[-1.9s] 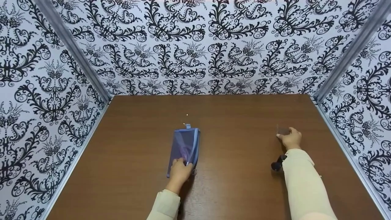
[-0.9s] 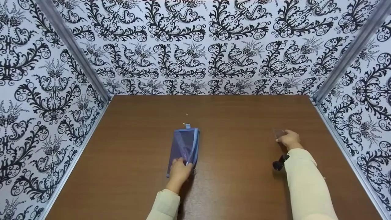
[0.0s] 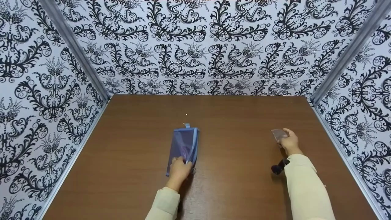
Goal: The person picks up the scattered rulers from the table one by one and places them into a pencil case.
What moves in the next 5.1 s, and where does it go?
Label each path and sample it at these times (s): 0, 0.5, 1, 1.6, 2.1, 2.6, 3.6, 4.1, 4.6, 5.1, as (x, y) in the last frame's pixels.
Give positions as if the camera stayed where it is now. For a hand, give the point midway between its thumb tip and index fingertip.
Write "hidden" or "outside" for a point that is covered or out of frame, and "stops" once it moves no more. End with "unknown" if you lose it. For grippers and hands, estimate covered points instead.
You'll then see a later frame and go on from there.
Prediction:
clear plastic protractor ruler: (279, 134) (279, 135) (278, 134) (272, 131) (266, 131) (255, 133) (237, 144) (227, 146) (215, 147) (207, 149)
right hand: (283, 137) (283, 136) (283, 135) (277, 132) (270, 132) (259, 135) (240, 146) (231, 147) (219, 148) (211, 150)

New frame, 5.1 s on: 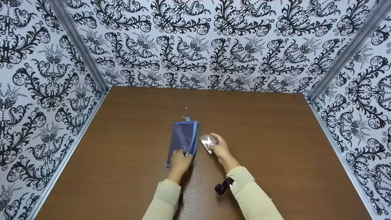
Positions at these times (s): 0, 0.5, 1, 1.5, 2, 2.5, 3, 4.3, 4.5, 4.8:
clear plastic protractor ruler: (207, 142) (203, 142) (201, 144) (198, 144) (195, 144) (193, 144) (192, 144) hidden hidden hidden
right hand: (211, 144) (205, 143) (201, 144) (199, 144) (196, 143) stops

